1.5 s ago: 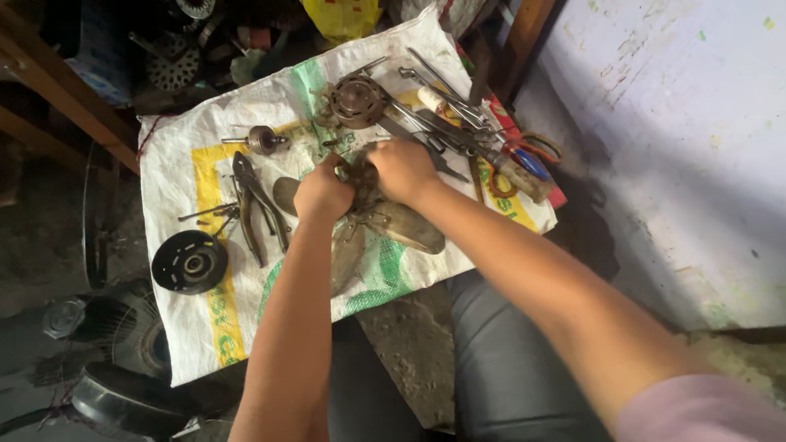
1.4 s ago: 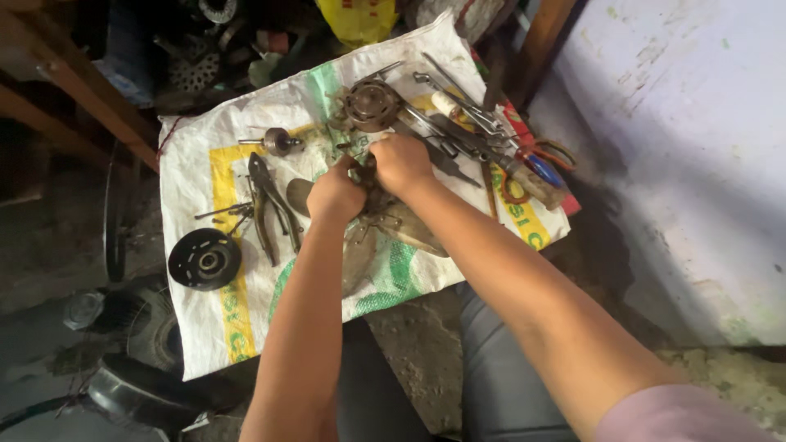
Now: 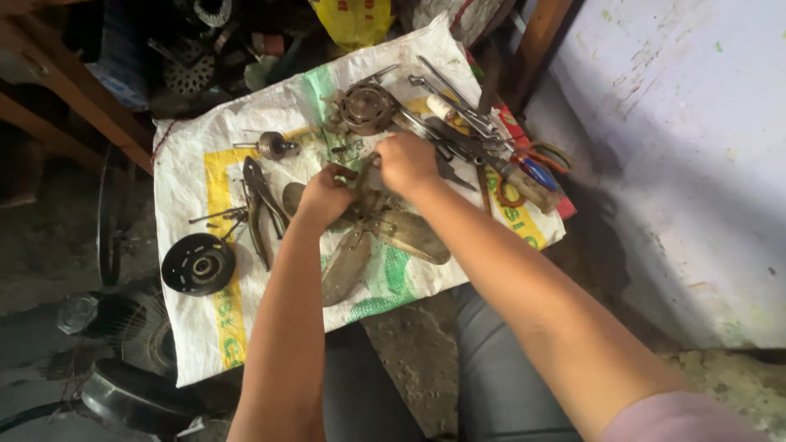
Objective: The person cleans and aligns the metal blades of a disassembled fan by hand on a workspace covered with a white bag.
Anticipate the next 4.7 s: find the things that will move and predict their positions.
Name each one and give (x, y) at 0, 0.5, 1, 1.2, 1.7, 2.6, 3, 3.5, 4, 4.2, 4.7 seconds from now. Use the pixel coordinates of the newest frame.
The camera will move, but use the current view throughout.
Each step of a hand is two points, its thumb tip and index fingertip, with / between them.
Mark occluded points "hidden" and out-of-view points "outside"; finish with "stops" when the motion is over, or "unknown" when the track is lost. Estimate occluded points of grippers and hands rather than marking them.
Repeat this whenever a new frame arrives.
small dark piece of sandpaper: (376, 161) (368, 161) (373, 159) (375, 170) (399, 159) (397, 173) (401, 157) (395, 153) (388, 156) hidden hidden
left hand: (355, 192)/(350, 175) (353, 193)/(342, 177) (355, 194)/(341, 182) (355, 192)/(341, 184) (364, 195)/(351, 185) (363, 193)/(349, 183) (358, 197)/(351, 173) (373, 201)/(361, 162) stops
right hand: (385, 158)/(381, 159) (371, 160)/(367, 158) (376, 156)/(382, 156) (378, 172)/(379, 169) (396, 158)/(404, 156) (406, 177)/(401, 172) (399, 157)/(403, 153) (395, 152)/(398, 153) (387, 157)/(396, 157) (385, 150)/(396, 148) (381, 147)/(389, 149)

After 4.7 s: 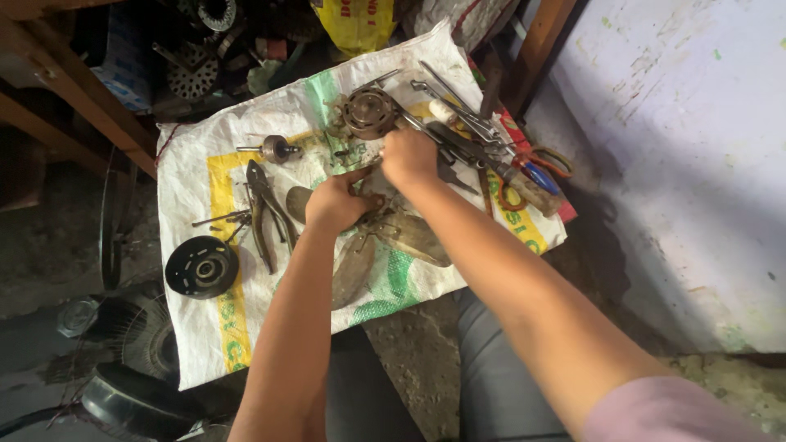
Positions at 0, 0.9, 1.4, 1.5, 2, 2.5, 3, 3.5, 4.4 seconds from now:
right hand: (385, 151)/(394, 153) (393, 160)/(401, 161) (387, 152)/(396, 154) (402, 164)/(402, 164) (392, 151)/(402, 151) (392, 152)/(401, 154) (390, 154)/(391, 150) (395, 152)/(395, 151) (401, 159)/(399, 157)

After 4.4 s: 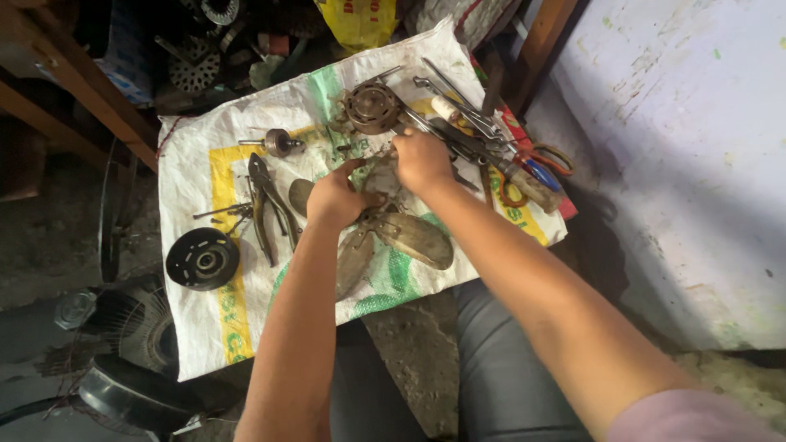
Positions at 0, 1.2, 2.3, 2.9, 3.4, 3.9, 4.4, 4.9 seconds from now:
dirty metal fan blade assembly: (371, 219) (365, 218) (345, 192) (348, 189) (363, 209) (362, 217) stops
small dark piece of sandpaper: hidden (380, 190) (435, 145) (446, 139) (428, 155) (418, 165) (412, 168) (417, 193)
left hand: (380, 204)/(358, 162) (361, 196)/(354, 164) (380, 177)/(341, 166) (328, 138)/(303, 151) (377, 203)/(360, 190) (374, 201)/(355, 187) (371, 198)/(350, 182) (367, 198)/(354, 184)
right hand: (402, 156)/(400, 153) (391, 193)/(379, 187) (432, 139)/(435, 130) (442, 131)/(447, 126) (418, 149)/(421, 142) (407, 163)/(410, 157) (404, 170)/(407, 162) (451, 166)/(456, 132)

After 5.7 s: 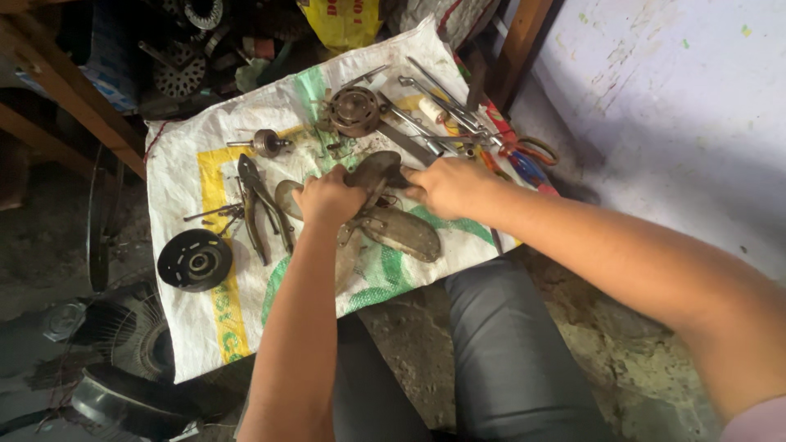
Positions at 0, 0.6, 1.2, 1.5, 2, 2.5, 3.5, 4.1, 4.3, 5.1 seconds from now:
large knife with a worn wooden handle: (424, 184) (419, 181) (414, 184) (412, 183) (411, 185) (417, 188) (417, 187) (417, 182) (405, 170) (405, 187)
right hand: (409, 196)/(405, 175) (406, 189)/(398, 174) (412, 193)/(400, 184) (403, 188)/(394, 174) (412, 191)/(396, 176) (417, 197)/(402, 178) (417, 195)/(406, 181) (412, 193)/(405, 179) (404, 176)/(391, 155) (405, 199)/(395, 186)

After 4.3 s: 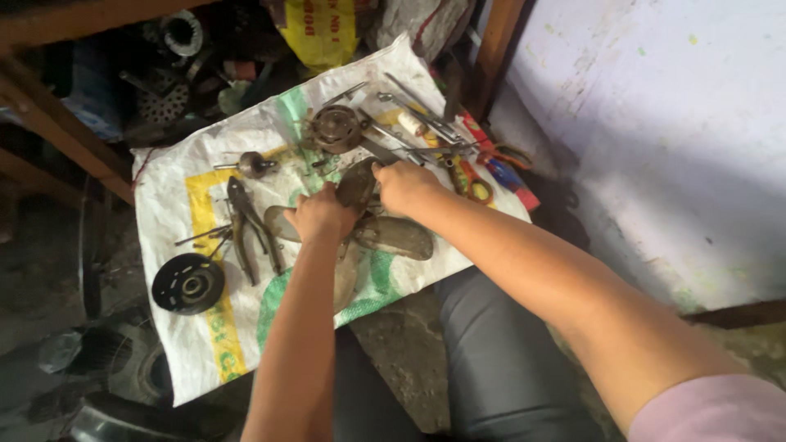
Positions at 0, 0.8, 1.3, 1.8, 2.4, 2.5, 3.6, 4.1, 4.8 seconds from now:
large knife with a worn wooden handle: (388, 178) (388, 194) (387, 193) (385, 189) (379, 179) (374, 180) (379, 177) (374, 178) (484, 154)
right hand: (388, 184)/(374, 164) (391, 206)/(380, 194) (391, 205)/(376, 190) (376, 197)/(370, 187) (374, 198)/(371, 189) (368, 191)/(364, 188) (373, 187)/(371, 183) (369, 187)/(367, 183) (418, 166)/(405, 149)

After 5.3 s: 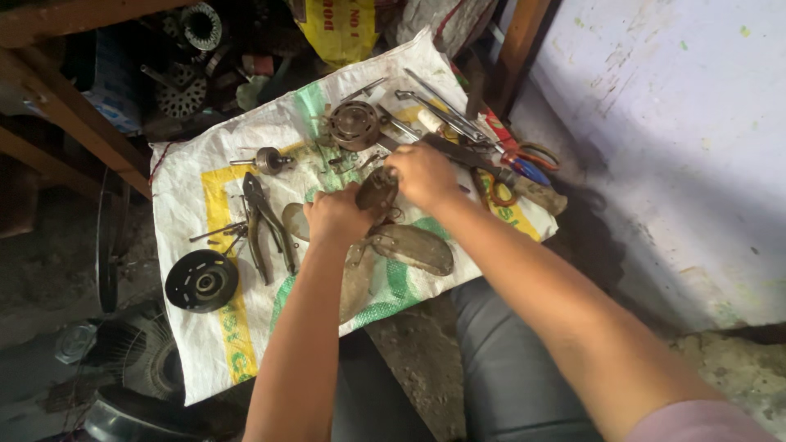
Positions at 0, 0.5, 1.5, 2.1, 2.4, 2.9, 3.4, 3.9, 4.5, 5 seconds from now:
small dark piece of sandpaper: (392, 173) (382, 183) (383, 184) (386, 171) (391, 179) (405, 184) (392, 174) (394, 173) (393, 181) (392, 183)
right hand: (401, 175)/(389, 169) (387, 184)/(380, 179) (388, 188)/(383, 183) (388, 171)/(384, 170) (392, 184)/(389, 177) (406, 180)/(401, 173) (389, 170)/(386, 166) (392, 172)/(394, 168) (392, 183)/(384, 173) (394, 188)/(386, 178)

